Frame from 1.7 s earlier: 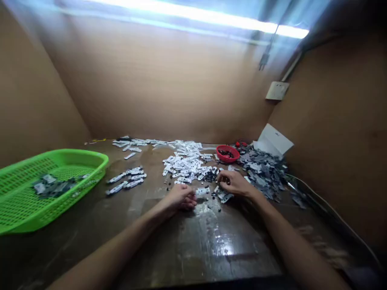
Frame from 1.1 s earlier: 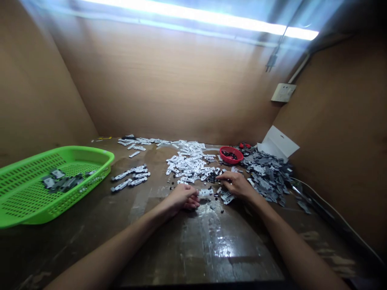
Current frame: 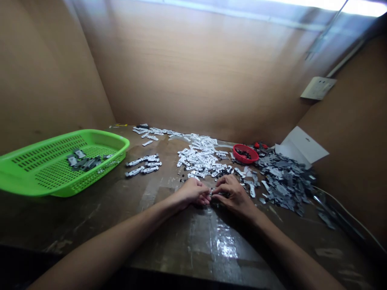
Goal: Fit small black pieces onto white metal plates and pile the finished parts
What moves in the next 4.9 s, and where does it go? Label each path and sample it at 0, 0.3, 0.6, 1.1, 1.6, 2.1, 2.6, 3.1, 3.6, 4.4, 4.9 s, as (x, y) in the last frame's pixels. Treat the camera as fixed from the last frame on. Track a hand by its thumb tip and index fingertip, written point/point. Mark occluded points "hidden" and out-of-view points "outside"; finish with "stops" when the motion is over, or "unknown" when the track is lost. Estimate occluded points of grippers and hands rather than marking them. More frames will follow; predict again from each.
grey metal plate: (211, 194) (218, 191) (217, 192) (216, 192) (217, 191) (217, 190) (216, 188) (215, 188) (217, 189) (213, 188) (215, 184)
white metal strip: hidden hidden (220, 161) (222, 167) (250, 167) (236, 174) (234, 175) (227, 175) (219, 181) (213, 185) (215, 183)
left hand: (212, 191)/(211, 196) (212, 191)/(210, 195) (212, 192)/(209, 196) (212, 192)/(209, 195) (214, 189)/(209, 194) (213, 189)/(210, 193) (212, 187)/(208, 191) (211, 188)/(207, 192) (211, 187)/(207, 192) (211, 187)/(208, 191) (212, 184)/(208, 188)
right hand: (215, 197)/(213, 195) (234, 176)/(229, 171) (222, 165)/(219, 164) (230, 169)/(227, 169) (250, 168)/(249, 169) (240, 170)/(233, 166) (237, 173)/(234, 175) (235, 173)/(230, 170) (228, 179)/(226, 176) (222, 182)/(220, 182) (225, 181)/(221, 182)

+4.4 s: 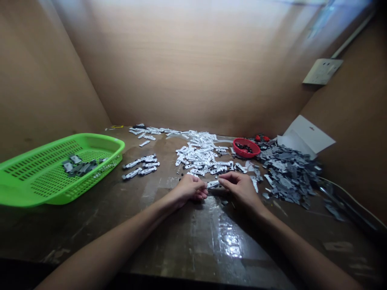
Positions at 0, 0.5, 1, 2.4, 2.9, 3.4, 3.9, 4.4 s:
grey metal plate: (213, 186) (214, 182) (215, 182) (148, 142) hidden hidden hidden hidden
white metal strip: (213, 184) (214, 181) (215, 181) (148, 141) hidden hidden hidden hidden
grey metal plate: hidden hidden hidden hidden hidden (276, 158) (250, 164) (243, 163)
left hand: (210, 185)/(207, 190) (211, 182)/(208, 186) (212, 181)/(208, 186) (154, 147)/(155, 141) (198, 171)/(196, 169) (207, 177)/(206, 176) (210, 188)/(214, 185) (209, 186)/(213, 182)
right hand: (222, 179)/(220, 179) (224, 178)/(221, 179) (224, 178)/(227, 185) (254, 161)/(260, 147) (266, 158)/(271, 145) (274, 158)/(270, 156) (251, 164)/(248, 163) (246, 168)/(243, 164)

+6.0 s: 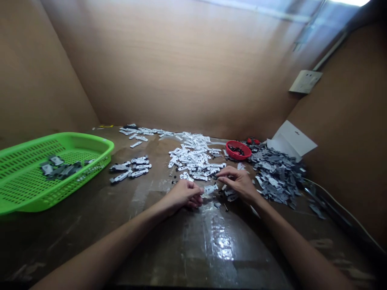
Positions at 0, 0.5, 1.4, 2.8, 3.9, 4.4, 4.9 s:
white metal strip: hidden hidden hidden hidden (222, 166) (209, 187) (209, 189)
small black piece: (217, 177) (210, 186) hidden hidden hidden hidden hidden
right hand: (221, 178)/(217, 177) (216, 188)/(214, 187) (224, 180)/(222, 179) (229, 170)/(224, 164) (231, 171)/(228, 168) (217, 184)/(217, 183) (216, 184)/(217, 184)

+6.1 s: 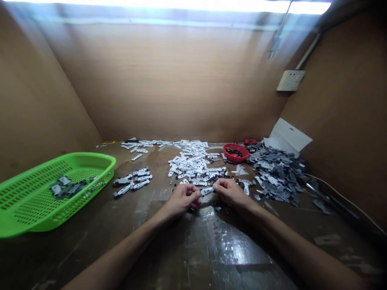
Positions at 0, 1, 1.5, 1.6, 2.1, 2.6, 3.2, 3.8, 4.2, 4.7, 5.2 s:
grey metal plate: (206, 192) (169, 159) hidden hidden hidden hidden hidden hidden hidden hidden hidden
white metal strip: (206, 190) (169, 157) hidden hidden hidden hidden hidden hidden hidden hidden hidden
grey metal plate: hidden hidden hidden hidden (240, 164) (234, 162) (207, 186) (205, 185) (204, 188) stops
left hand: (203, 192)/(200, 197) (171, 162)/(173, 165) (120, 156)/(124, 152) (151, 157)/(154, 152) (200, 190)/(202, 184) (200, 190)/(201, 183) (203, 191)/(202, 192) (200, 190)/(198, 193) (201, 191)/(198, 195) (201, 192)/(198, 195) (199, 196)/(198, 198)
right hand: (213, 186)/(217, 192) (226, 173)/(220, 168) (262, 169)/(264, 162) (262, 170)/(262, 164) (244, 168)/(242, 162) (240, 165)/(239, 161) (209, 190)/(213, 191) (235, 176)/(235, 178) (233, 175)/(231, 176) (231, 178)/(229, 177) (227, 178)/(224, 177)

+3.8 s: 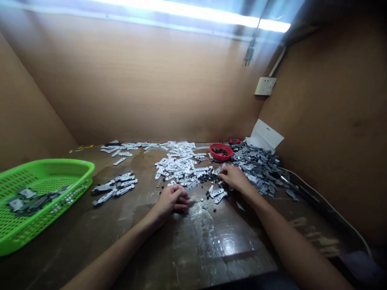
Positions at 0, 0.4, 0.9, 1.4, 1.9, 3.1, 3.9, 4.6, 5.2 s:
grey metal plate: (192, 185) (191, 188) (192, 188) (192, 190) (192, 194) stops
small black piece: hidden hidden hidden (210, 176) (199, 184) hidden hidden hidden hidden
left hand: (188, 190)/(185, 194) (188, 191)/(186, 195) (188, 192)/(186, 195) (186, 196)/(185, 199) (187, 198)/(187, 201) stops
right hand: (221, 175)/(220, 176) (219, 173)/(217, 174) (217, 176)/(215, 176) (213, 176)/(210, 176) (203, 184)/(202, 183) (211, 174)/(210, 174) (212, 179)/(208, 179) (208, 179)/(205, 179) (208, 177)/(206, 175)

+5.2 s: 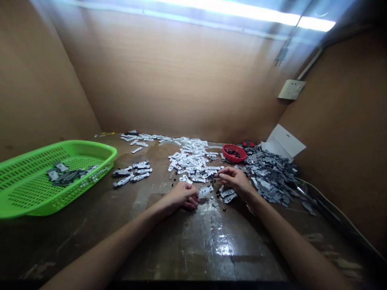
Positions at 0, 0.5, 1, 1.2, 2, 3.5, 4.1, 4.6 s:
white metal strip: hidden hidden hidden hidden hidden (212, 165) (220, 172) (209, 185)
small black piece: (217, 175) (205, 187) (200, 192) (200, 193) (200, 193) hidden hidden hidden
right hand: (222, 176)/(219, 173) (211, 189)/(206, 188) (207, 194)/(202, 194) (207, 194)/(202, 194) (207, 195)/(203, 194) (215, 169)/(214, 169) (225, 173)/(221, 171) (217, 181)/(214, 180)

